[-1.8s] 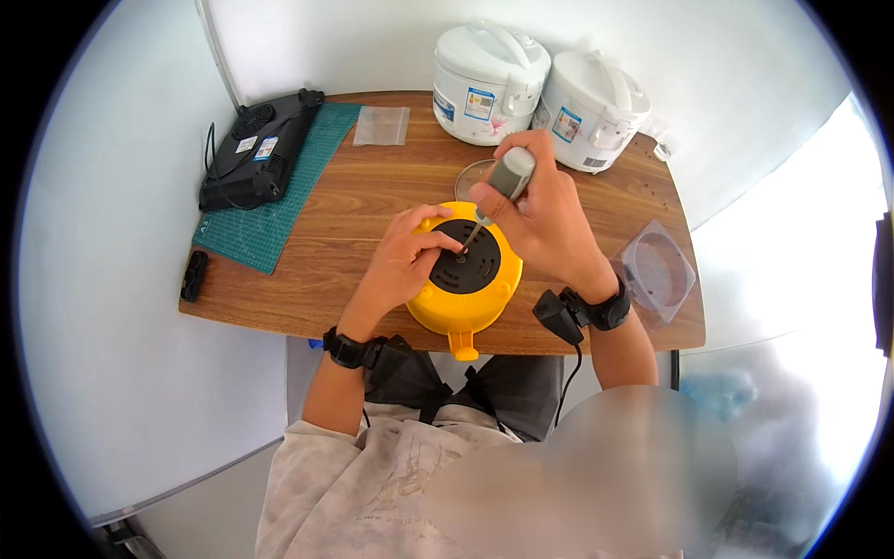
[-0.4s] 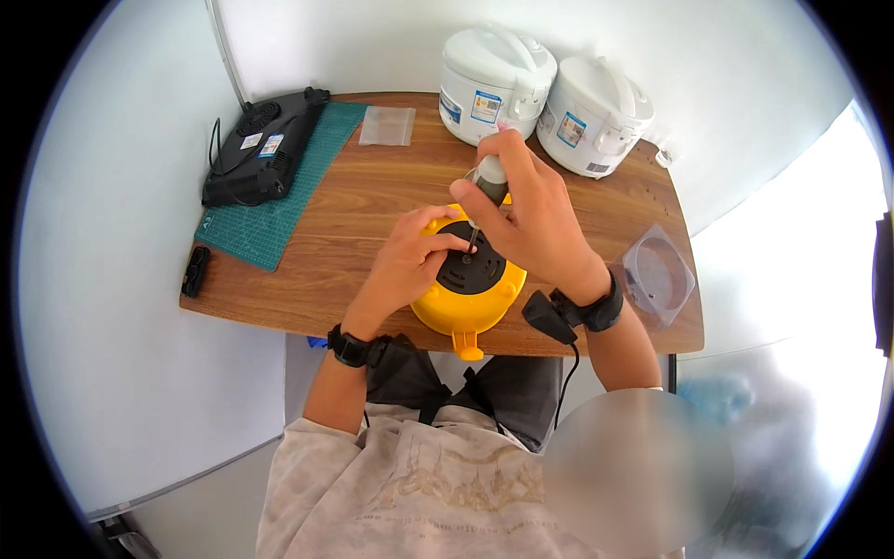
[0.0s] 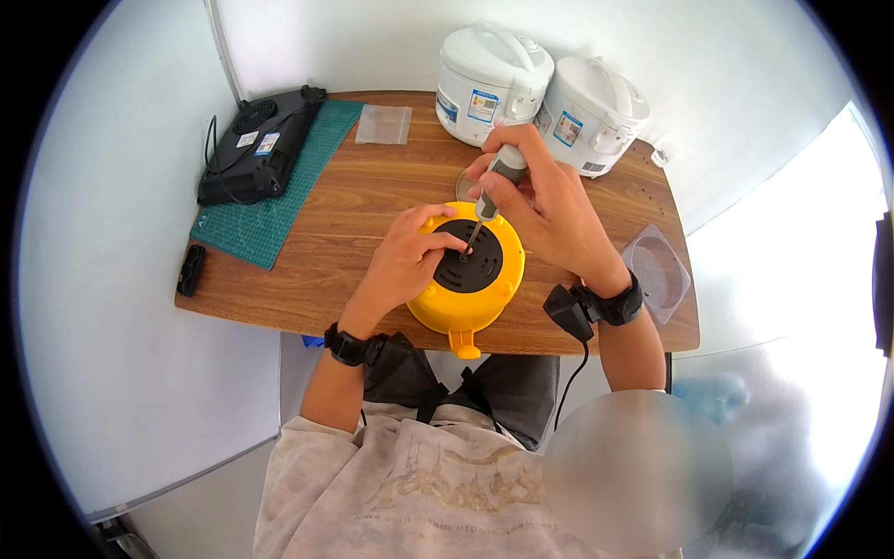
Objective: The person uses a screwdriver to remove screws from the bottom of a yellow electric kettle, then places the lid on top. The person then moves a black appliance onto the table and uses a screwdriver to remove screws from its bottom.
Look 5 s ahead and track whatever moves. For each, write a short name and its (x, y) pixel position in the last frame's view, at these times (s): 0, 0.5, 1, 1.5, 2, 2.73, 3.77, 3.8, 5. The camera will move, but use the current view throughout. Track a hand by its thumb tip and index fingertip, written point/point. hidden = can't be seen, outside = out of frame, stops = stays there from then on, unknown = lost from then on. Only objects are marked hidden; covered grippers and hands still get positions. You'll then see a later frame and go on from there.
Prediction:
gray-handled screwdriver: (494, 189) (475, 213) (478, 217) (491, 198) (486, 194) (513, 191) (496, 204) stops
right hand: (483, 184)/(486, 150) (471, 229)/(448, 190) (464, 224)/(469, 187) (464, 204)/(469, 161) (460, 201)/(482, 164) (509, 173)/(521, 159) (495, 207)/(481, 160) (496, 209)/(480, 162) (470, 196)/(498, 182)

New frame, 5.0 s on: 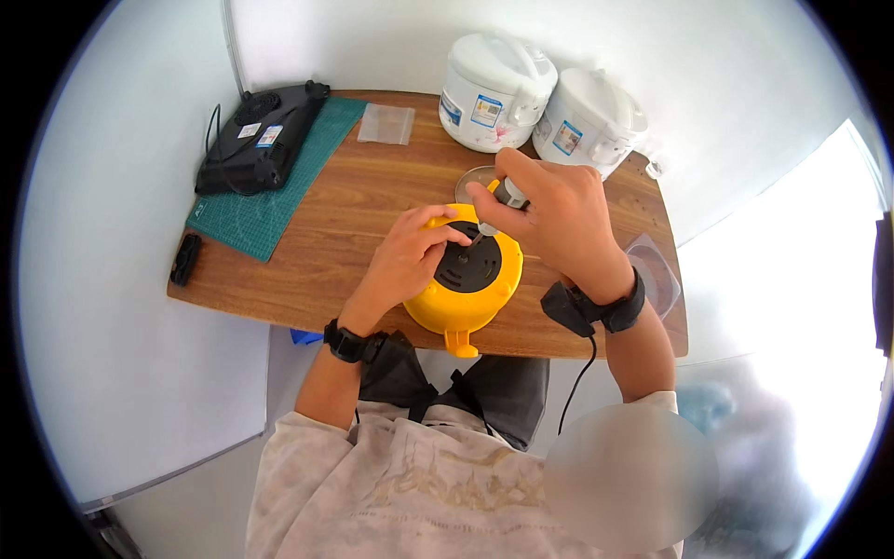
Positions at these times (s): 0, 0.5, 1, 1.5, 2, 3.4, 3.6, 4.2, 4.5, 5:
gray-handled screwdriver: (500, 210) (481, 202) (484, 202) (486, 202) (490, 203) (500, 208) (498, 207) (501, 205) (490, 201) (501, 212)
right hand: (479, 195)/(507, 183) (480, 192)/(468, 170) (490, 189)/(494, 171) (487, 202)/(490, 171) (479, 193)/(503, 165) (498, 199)/(509, 176) (498, 199)/(506, 177) (500, 206)/(512, 174) (488, 193)/(499, 165) (495, 185)/(501, 176)

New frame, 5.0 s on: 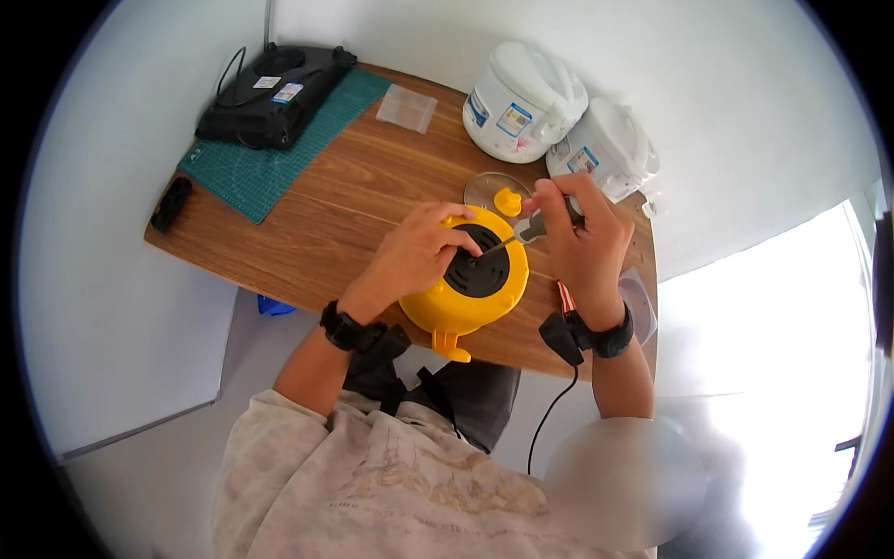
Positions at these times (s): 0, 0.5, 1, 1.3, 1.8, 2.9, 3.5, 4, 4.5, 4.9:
yellow electric pot: (465, 275) (466, 274) (465, 276) (467, 274) (478, 275) (458, 263) (430, 251) stops
gray-handled screwdriver: (538, 225) (533, 215) (545, 208) (530, 207) (614, 280) (543, 292) (559, 282) stops
left hand: (452, 247)/(470, 254) (451, 247)/(471, 250) (447, 244)/(472, 241) (446, 243)/(470, 238) (460, 270)/(467, 258) (414, 264)/(414, 257) (304, 217)/(323, 208) (317, 239)/(341, 241) (336, 267)/(345, 282) (332, 273)/(342, 272)
right hand: (532, 197)/(538, 190) (539, 171)/(515, 209) (532, 157)/(516, 210) (497, 168)/(491, 210) (603, 256)/(606, 241) (521, 263)/(535, 258) (504, 282)/(500, 255) (492, 279)/(476, 250) (497, 262)/(483, 237) (517, 210)/(511, 186)

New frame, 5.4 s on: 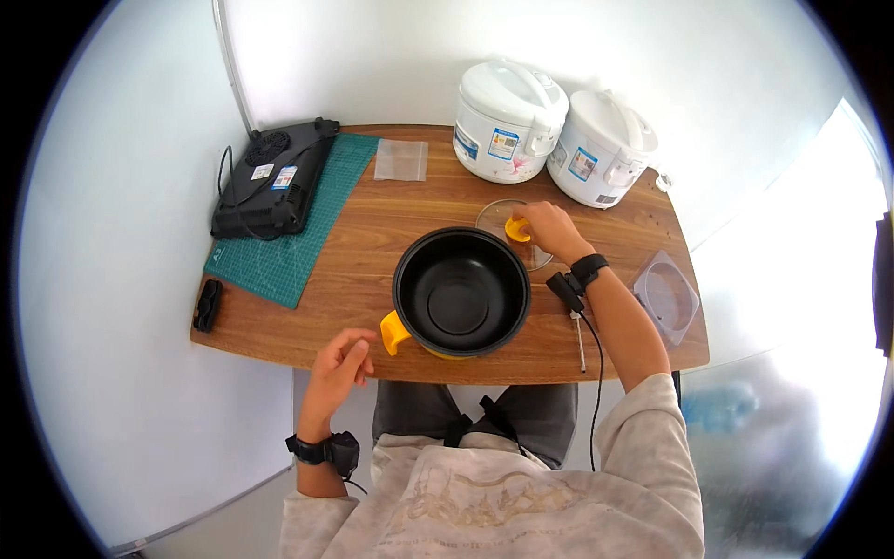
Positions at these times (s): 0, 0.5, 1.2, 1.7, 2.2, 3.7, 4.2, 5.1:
yellow electric pot: (460, 292) (460, 292) (454, 298) (452, 298) (447, 295) (402, 143) (404, 138) (407, 138)
glass lid with yellow knob: (515, 233) (534, 203) (456, 287) (454, 287) (447, 284) (403, 110) stops
left hand: (363, 343)/(375, 338) (359, 312)/(365, 302) (408, 312)/(393, 277) (404, 312)/(393, 282) (396, 306)/(404, 320) (384, 137)/(393, 155) (374, 144)/(377, 156) (262, 214)/(274, 225)
right hand: (524, 231)/(516, 217) (549, 200)/(541, 180) (483, 289)/(458, 268) (484, 289)/(455, 270) (483, 288)/(471, 260) (512, 331)/(513, 304) (516, 331)/(516, 307) (516, 340)/(513, 314)

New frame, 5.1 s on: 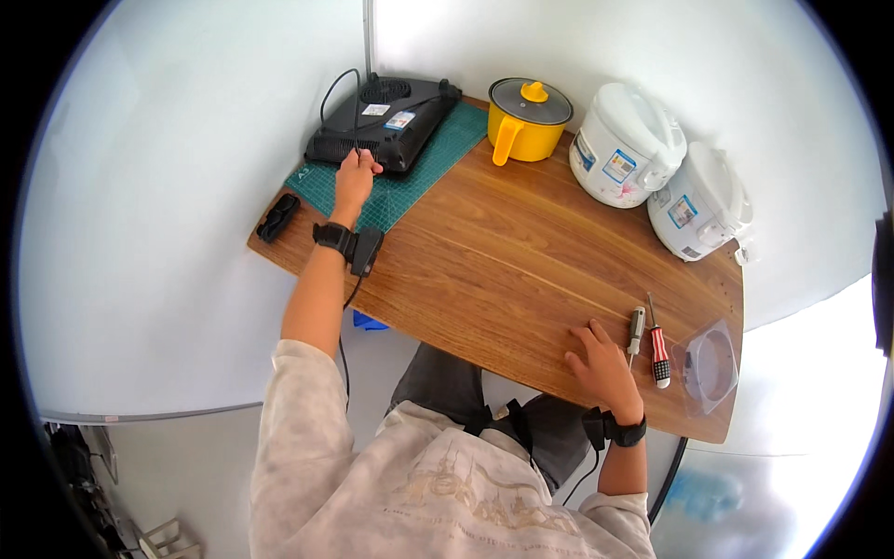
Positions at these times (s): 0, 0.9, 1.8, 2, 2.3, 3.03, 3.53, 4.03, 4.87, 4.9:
black induction cooker: (384, 123) (403, 174) (423, 213) (418, 213) (424, 220) (460, 281) (527, 301) (569, 299) (555, 299) (553, 302)
left hand: (364, 150)/(371, 165) (424, 235)/(423, 246) (330, 260)/(334, 257) (340, 242)/(335, 238) (359, 262)/(338, 245) (384, 335)/(362, 294) (438, 347)/(414, 298) (471, 329)/(447, 289) (468, 316)/(437, 278) (469, 317)/(437, 278)
right hand: (571, 355)/(576, 330) (571, 356)/(576, 331) (470, 282)/(472, 239) (468, 288)/(473, 246) (467, 301)/(474, 257) (499, 387)/(507, 343) (545, 411)/(561, 374) (567, 396)/(592, 355) (574, 390)/(601, 353) (576, 390)/(601, 353)

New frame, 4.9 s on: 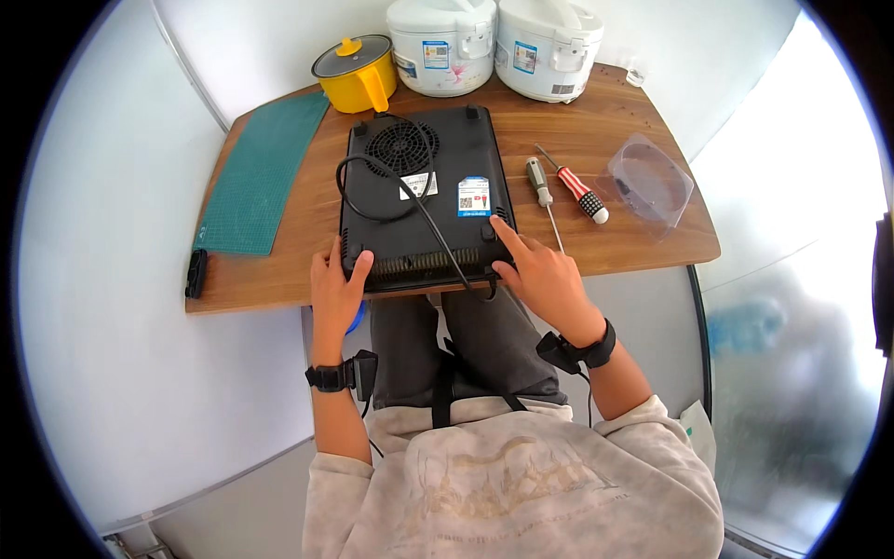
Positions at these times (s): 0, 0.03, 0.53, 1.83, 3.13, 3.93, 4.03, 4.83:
stars-and-stripes screwdriver: (578, 190) (578, 190) (578, 190) (578, 190) (627, 193) (567, 232) (565, 233) (547, 228)
left hand: (367, 257)/(336, 243) (368, 257)/(336, 243) (362, 257)/(333, 243) (361, 263)/(333, 250) (358, 282)/(332, 261) (533, 329)/(531, 319) (515, 309)/(514, 300) (498, 264)/(509, 249)
right hand: (499, 269)/(498, 220) (500, 268)/(499, 220) (569, 245)/(572, 227) (543, 248)/(552, 261) (643, 191)/(649, 180) (573, 236)/(584, 213) (568, 236)/(580, 211) (539, 240)/(543, 204)

